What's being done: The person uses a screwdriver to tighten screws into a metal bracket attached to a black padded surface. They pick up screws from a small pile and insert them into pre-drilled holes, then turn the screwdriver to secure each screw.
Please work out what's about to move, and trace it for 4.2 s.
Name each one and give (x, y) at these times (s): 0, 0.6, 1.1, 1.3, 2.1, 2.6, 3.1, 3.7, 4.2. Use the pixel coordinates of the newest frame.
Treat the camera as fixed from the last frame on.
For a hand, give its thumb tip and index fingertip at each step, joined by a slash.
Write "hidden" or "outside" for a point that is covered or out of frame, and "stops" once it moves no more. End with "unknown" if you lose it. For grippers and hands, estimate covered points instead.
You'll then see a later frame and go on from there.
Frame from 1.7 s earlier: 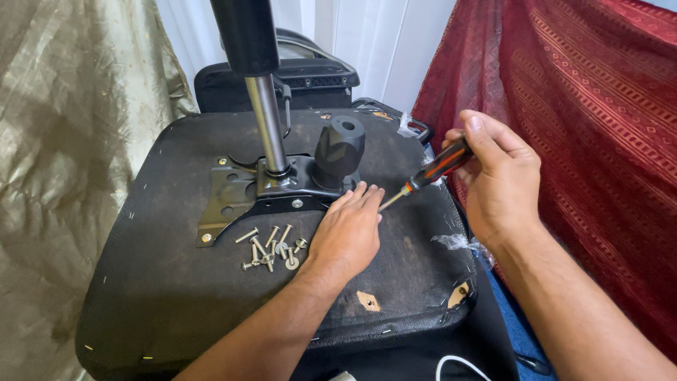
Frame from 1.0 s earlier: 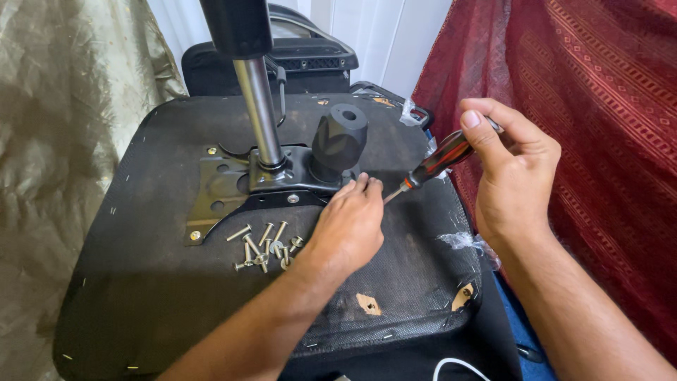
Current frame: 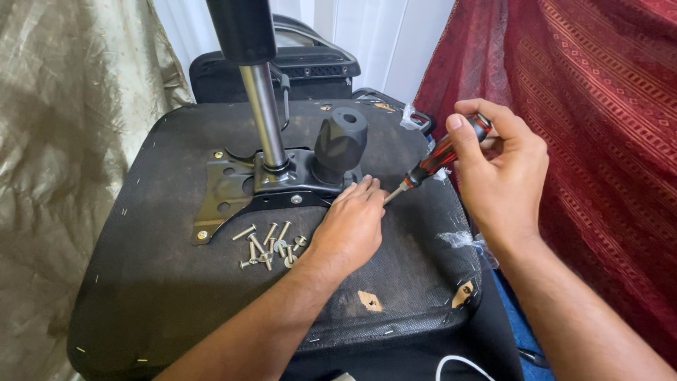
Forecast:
right hand: (454, 121)/(462, 109) (444, 122)/(448, 86) (454, 117)/(456, 111) (452, 115)/(454, 99) (478, 117)/(477, 107) (484, 111)/(462, 94) (471, 119)/(466, 100) (447, 122)/(451, 104) (471, 126)/(460, 95)

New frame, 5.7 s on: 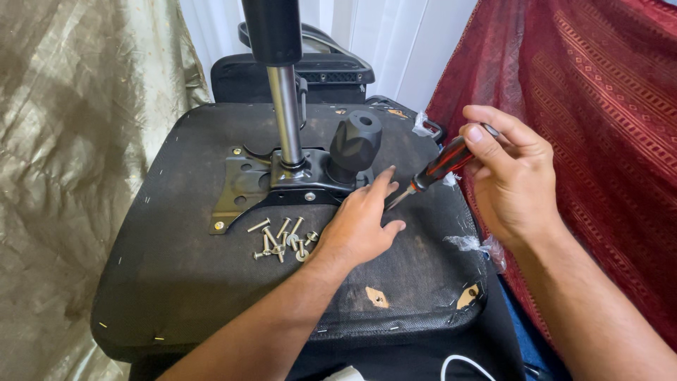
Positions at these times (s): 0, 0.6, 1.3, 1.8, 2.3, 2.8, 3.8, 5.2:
red and black screwdriver: (439, 168) (433, 166) (405, 147) (400, 151) (390, 157) stops
left hand: (402, 226)/(390, 166) (396, 222)/(404, 181) (383, 190)/(393, 185) (382, 193)/(394, 186) (381, 196)/(390, 187) (381, 199)/(387, 189) (379, 205)/(386, 194) (374, 215)/(383, 196)
right hand: (472, 134)/(472, 113) (474, 118)/(469, 104) (436, 74)/(415, 89) (419, 75)/(413, 103) (394, 78)/(402, 111) (411, 84)/(405, 109) (411, 88)/(389, 111) (400, 122)/(397, 92)

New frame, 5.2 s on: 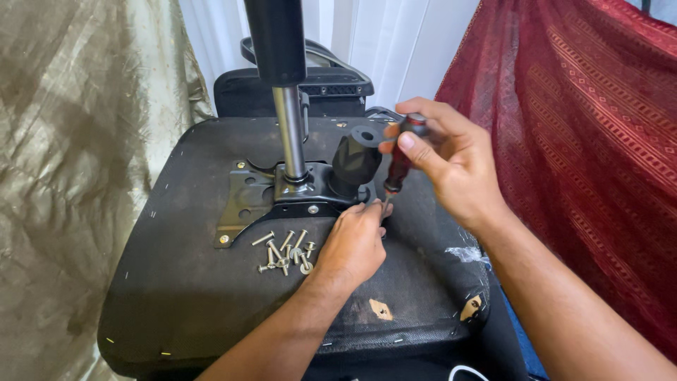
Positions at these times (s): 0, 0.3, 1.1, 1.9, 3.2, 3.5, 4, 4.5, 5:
red and black screwdriver: (398, 171) (416, 174) (413, 174) (392, 172) (404, 178) (401, 179) (395, 180) (402, 174) (391, 179)
right hand: (403, 139)/(399, 109) (428, 132)/(433, 111) (443, 142)/(423, 122) (401, 106)/(387, 121) (422, 110)/(423, 134) (419, 110)/(428, 138) (406, 116)/(395, 136) (418, 108)/(416, 133) (396, 116)/(410, 139)

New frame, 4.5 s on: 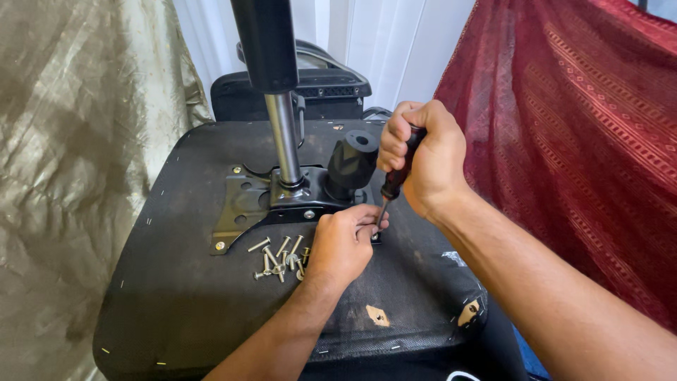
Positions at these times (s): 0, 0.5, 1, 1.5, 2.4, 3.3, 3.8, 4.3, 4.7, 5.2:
red and black screwdriver: (396, 178) (383, 184) (391, 175) (401, 175) (403, 184) (406, 181) (423, 185) (432, 194) (426, 185) (423, 187)
right hand: (410, 111)/(409, 136) (388, 120)/(402, 142) (399, 106)/(391, 131) (408, 136)/(418, 122) (422, 154)/(406, 131) (421, 147)/(414, 127) (459, 151)/(445, 128) (463, 170)/(459, 149) (459, 159)/(445, 127) (442, 161)/(442, 126)

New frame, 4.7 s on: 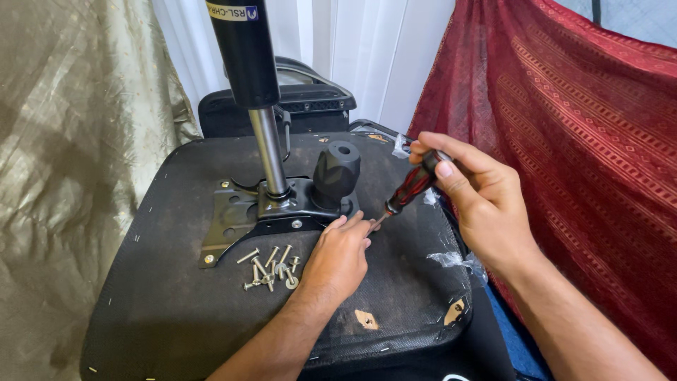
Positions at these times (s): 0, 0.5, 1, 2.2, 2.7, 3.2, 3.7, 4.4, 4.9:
red and black screwdriver: (407, 192) (404, 193) (399, 190) (389, 182) (393, 184) (389, 184) (392, 180) stops
left hand: (365, 240)/(372, 230) (365, 238)/(374, 225) (364, 240)/(373, 225) (362, 243)/(371, 221) (362, 243)/(369, 221) (360, 239)/(369, 216) (364, 240)/(373, 221) stops
right hand: (436, 166)/(422, 137) (420, 169)/(419, 136) (411, 165)/(409, 131) (406, 141)/(393, 125) (408, 139)/(401, 127) (398, 136)/(391, 126) (407, 124)/(395, 117) (416, 125)/(407, 116) (425, 124)/(406, 121)

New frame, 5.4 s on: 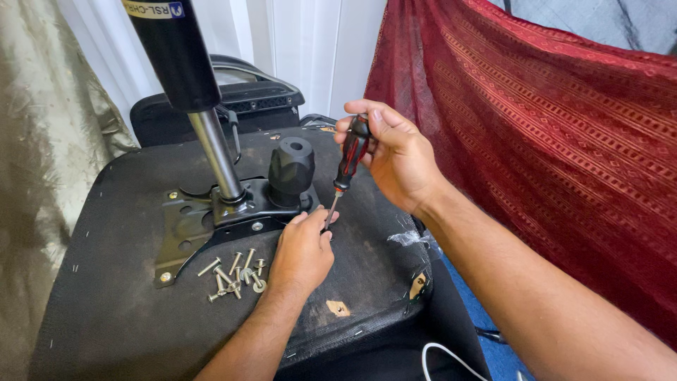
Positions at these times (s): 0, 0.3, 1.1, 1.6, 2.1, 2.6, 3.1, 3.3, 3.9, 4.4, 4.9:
right hand: (375, 110)/(350, 110) (359, 116)/(346, 115) (370, 113)/(349, 106) (372, 112)/(351, 107) (371, 111)/(352, 102) (369, 117)/(355, 101) (366, 114)/(350, 109) (377, 112)/(353, 106) (372, 117)/(351, 108) (356, 120)/(348, 112) (364, 118)/(356, 115)

